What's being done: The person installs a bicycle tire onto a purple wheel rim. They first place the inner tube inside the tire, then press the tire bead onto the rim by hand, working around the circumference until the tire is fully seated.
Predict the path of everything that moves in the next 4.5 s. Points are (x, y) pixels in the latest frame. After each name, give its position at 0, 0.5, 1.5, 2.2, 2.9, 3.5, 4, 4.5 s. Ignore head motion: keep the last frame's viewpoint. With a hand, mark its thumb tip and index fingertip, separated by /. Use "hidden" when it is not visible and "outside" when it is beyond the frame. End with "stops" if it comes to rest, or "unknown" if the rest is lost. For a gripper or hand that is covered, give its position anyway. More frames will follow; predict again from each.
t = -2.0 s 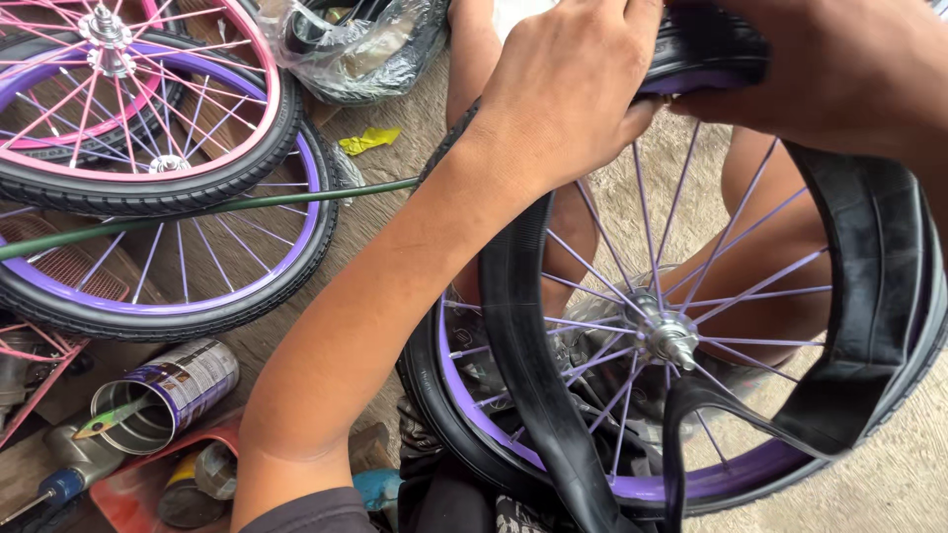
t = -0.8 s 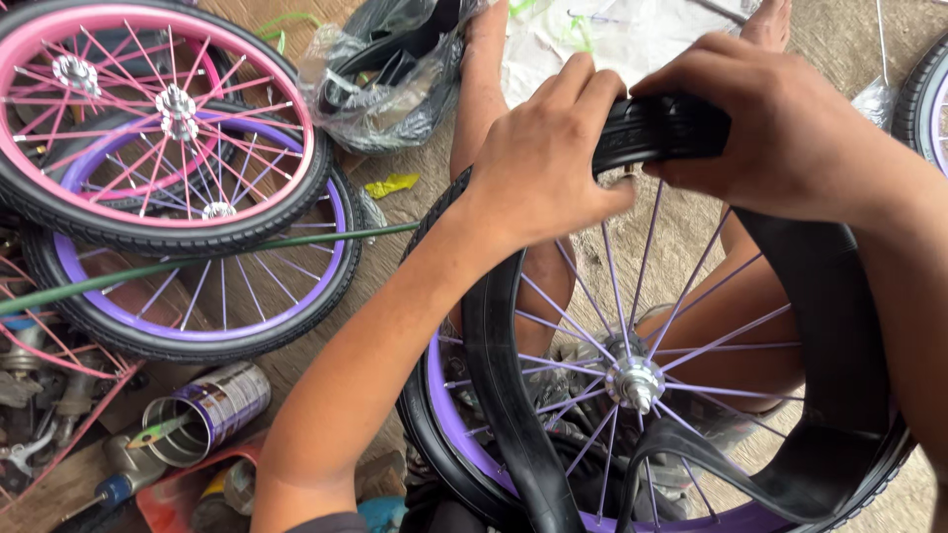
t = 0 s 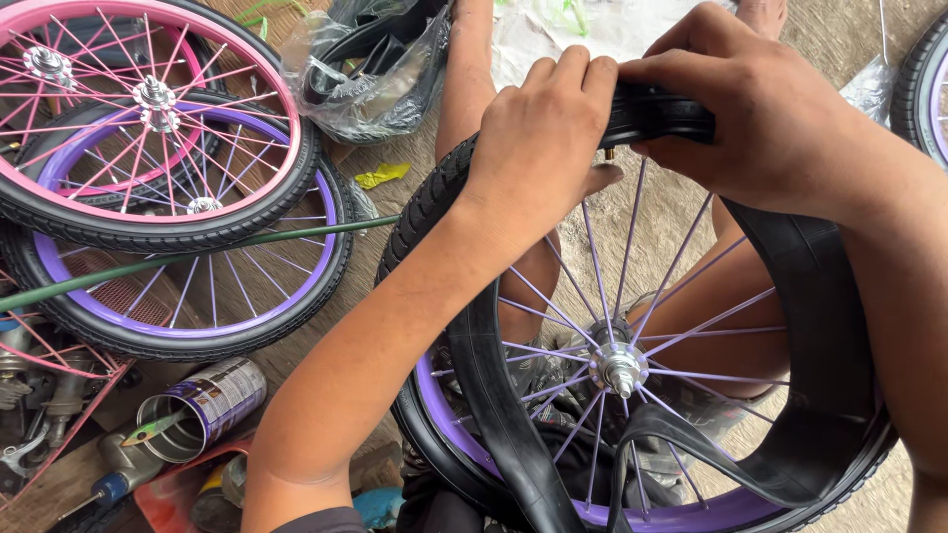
purple spoked wheel rim: (618, 366) (616, 370) (610, 368) (638, 380) (614, 371) (612, 351) (660, 339) (625, 278)
black bicycle tire: (407, 244) (412, 236) (405, 256) (409, 291) (408, 259) (396, 243) (462, 185) (383, 283)
black rubber inner tube: (827, 363) (824, 363) (828, 375) (835, 389) (825, 371) (818, 361) (875, 314) (739, 404)
left hand: (608, 171)/(598, 78) (592, 149)/(581, 97) (607, 211)/(633, 183) (658, 234)/(654, 173) (601, 182)/(613, 105) (591, 156)/(600, 52) (487, 242)/(402, 151) (422, 345)/(373, 307)
right hand: (651, 154)/(623, 80) (643, 157)/(621, 90) (643, 147)/(625, 69) (677, 170)/(670, 80) (647, 186)/(630, 117) (696, 192)/(716, 55) (674, 129)/outside (451, 175)/(383, 92)

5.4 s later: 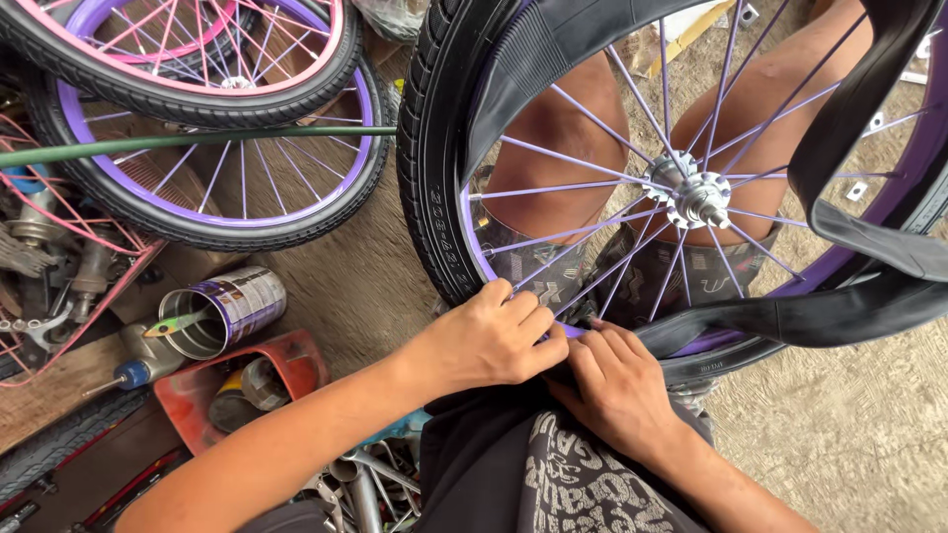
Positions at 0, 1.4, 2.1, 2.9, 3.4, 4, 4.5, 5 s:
purple spoked wheel rim: (690, 192) (708, 80) (713, 68) (755, 16) outside outside outside outside
black bicycle tire: (427, 170) (408, 84) (422, 71) (468, 74) (468, 13) (465, 32) (469, 42) (476, 32)
black rubber inner tube: (844, 234) (867, 215) (872, 208) outside outside outside outside outside
left hand: (546, 339)/(537, 333) (539, 291)/(563, 238) (512, 246)/(528, 228) (680, 224)/(662, 215) (577, 162)/(630, 111) (618, 165)/(637, 142) (672, 183)/(686, 155) (673, 163)/(678, 141)
right hand: (551, 381)/(562, 337) (563, 357)/(599, 253) (569, 348)/(594, 270) (721, 347)/(745, 224) (731, 301)/(753, 204) (736, 295)/(756, 195) (721, 288)/(762, 179) (704, 284)/(753, 183)

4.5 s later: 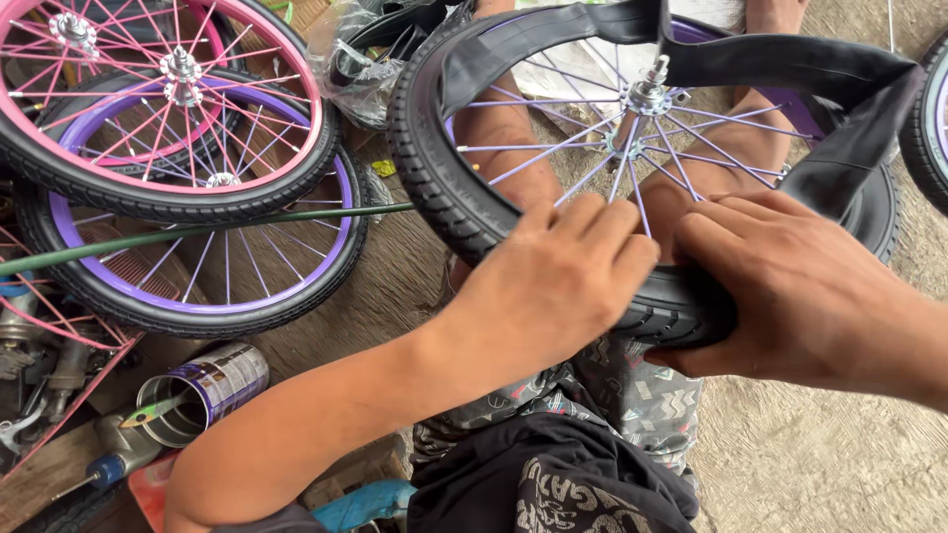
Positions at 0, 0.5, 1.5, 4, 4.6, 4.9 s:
purple spoked wheel rim: (643, 107) (645, 106) (656, 87) (641, 137) (636, 141) (632, 142)
black bicycle tire: (422, 163) (427, 154) (443, 123) (435, 234) (417, 213) (411, 210)
black rubber inner tube: (755, 62) (758, 57) (828, 77) (496, 88) (508, 96) (493, 99)
left hand: (608, 277)/(616, 253) (607, 259)/(608, 242) (592, 242)/(607, 216) (759, 431)/(800, 328) (590, 397)/(633, 325) (609, 428)/(624, 333)
right hand: (666, 363)/(687, 265) (653, 358)/(681, 268) (646, 274)/(657, 227) unknown

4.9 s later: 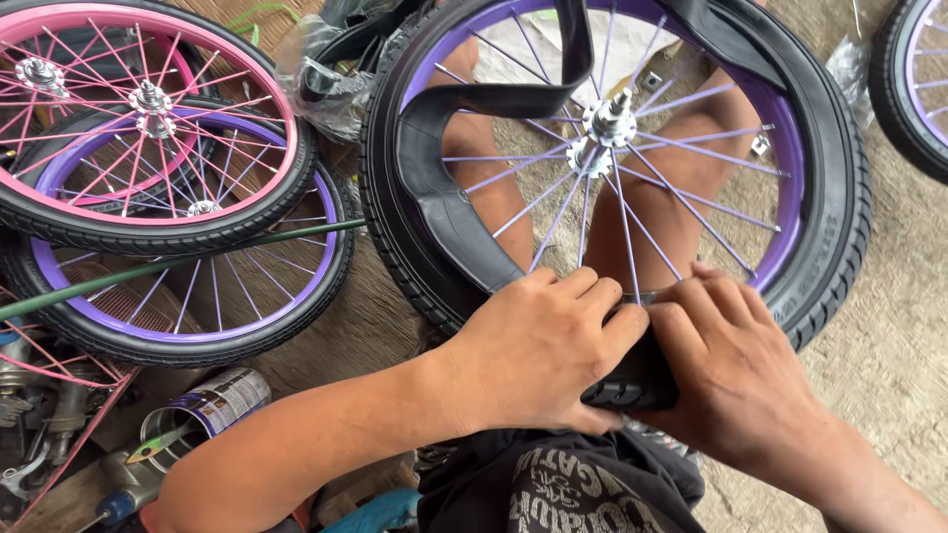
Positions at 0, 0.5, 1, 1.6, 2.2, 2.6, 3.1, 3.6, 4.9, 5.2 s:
purple spoked wheel rim: (603, 133) (610, 142) (602, 148) (606, 153) (610, 151) (610, 144) (607, 142) (614, 139) (610, 119) (579, 132)
black bicycle tire: (388, 222) (376, 223) (366, 192) (365, 201) (368, 199) (372, 205) (377, 214) (386, 226) (386, 181) (369, 217)
black rubber inner tube: (459, 104) (446, 129) (423, 151) (408, 174) (411, 178) (412, 169) (411, 171) (421, 159) (461, 121) (506, 144)
left hand: (606, 424)/(611, 327) (607, 365)/(599, 355) (574, 357)/(587, 335) (604, 405)/(598, 357) (621, 363)/(617, 345) (622, 398)/(627, 358) (618, 362)/(619, 354) (624, 362)/(616, 363) (487, 335)/(524, 285) (622, 333)/(609, 322)
right hand: (626, 404)/(650, 316) (626, 393)/(646, 345) (615, 383)/(631, 343) (638, 420)/(681, 351) (651, 419)/(674, 348) (655, 427)/(692, 371) (640, 420)/(673, 339) (644, 407)/(661, 347) (718, 384)/(715, 321) (830, 305)/(797, 230)

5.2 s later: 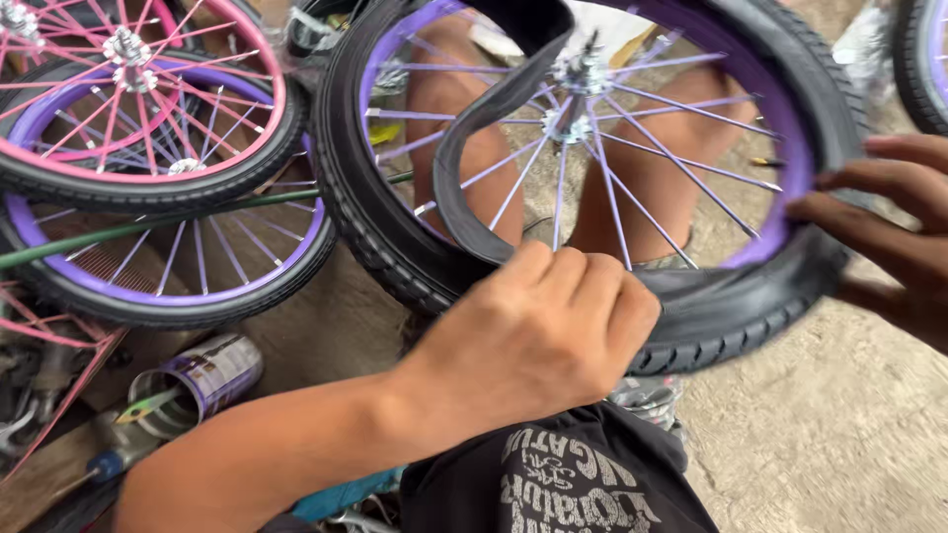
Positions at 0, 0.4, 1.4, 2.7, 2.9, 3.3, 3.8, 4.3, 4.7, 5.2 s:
purple spoked wheel rim: (575, 92) (586, 79) (603, 102) (568, 56) (573, 58) (579, 57) (568, 77) (568, 78) (572, 72) (574, 68)
black bicycle tire: (348, 178) (362, 160) (356, 165) (350, 141) (352, 137) (353, 142) (346, 151) (332, 143) (340, 152) (350, 150)
black rubber inner tube: (496, 104) (532, 78) (566, 113) (467, 39) (467, 40) (475, 22) (463, 51) (453, 79) (456, 67) (452, 53)
left hand: (606, 305)/(593, 293) (631, 282)/(632, 258) (596, 333)/(590, 341) (658, 245)/(653, 223) (650, 268)/(661, 216) (622, 274)/(623, 254) (608, 282)/(614, 274) (607, 305)/(601, 311) (621, 292)/(617, 298) (614, 296)/(621, 276)
right hand: (827, 286)/(800, 206) (684, 334)/(705, 231) (636, 339)/(646, 328) (759, 235)/(787, 130) (719, 299)/(735, 192) (672, 327)/(677, 244) (660, 319)/(696, 259) (641, 326)/(647, 272) (653, 324)/(665, 267) (645, 335)/(663, 264)

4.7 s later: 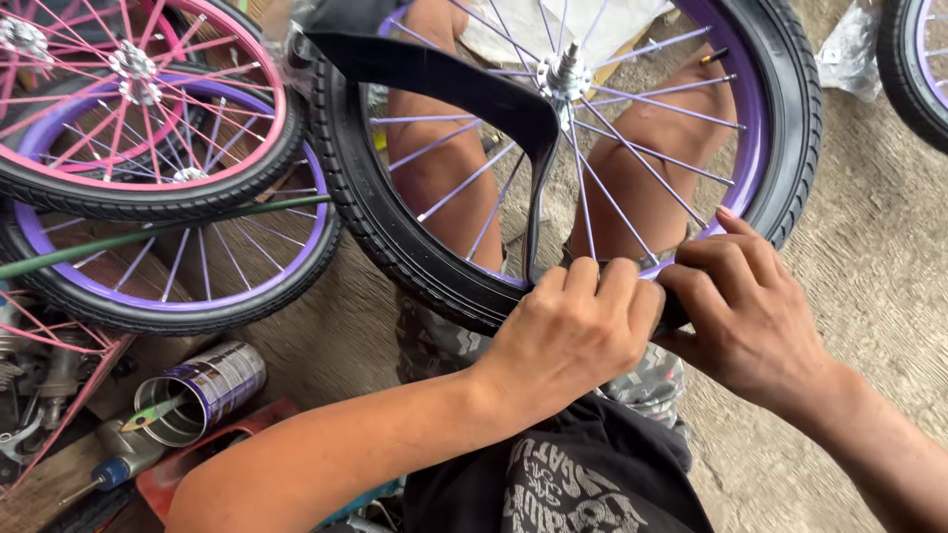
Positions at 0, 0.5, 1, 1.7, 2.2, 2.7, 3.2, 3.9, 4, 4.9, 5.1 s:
purple spoked wheel rim: (564, 83) (566, 79) (560, 70) (563, 75) (550, 69) (555, 68) (547, 87) (520, 100) (520, 97) (607, 90) (628, 91)
black bicycle tire: (341, 163) (350, 160) (349, 160) (407, 218) (390, 221) (382, 206) (400, 261) (380, 246) (381, 235) (391, 234) (418, 249)
black rubber inner tube: (452, 80) (448, 66) (442, 75) (422, 147) (346, 134) (321, 95) (319, 145) (308, 166) (316, 147) (349, 119) (365, 126)
left hand: (616, 296)/(612, 301) (609, 300)/(615, 279) (619, 309)/(621, 275) (663, 321)/(639, 246) (614, 329)/(621, 226) (586, 270)/(587, 261) (594, 286)/(594, 282) (577, 288)/(573, 289) (570, 264)/(568, 263) (590, 407)/(632, 294) (604, 407)/(640, 307)
right hand: (649, 327)/(659, 271) (642, 338)/(657, 268) (628, 338)/(644, 243) (755, 204)/(750, 152) (654, 324)/(673, 218) (622, 311)/(639, 242) (620, 309)/(631, 258) (608, 284)/(624, 259) (601, 262)/(632, 238) (703, 360)/(728, 297) (733, 389)/(755, 308)

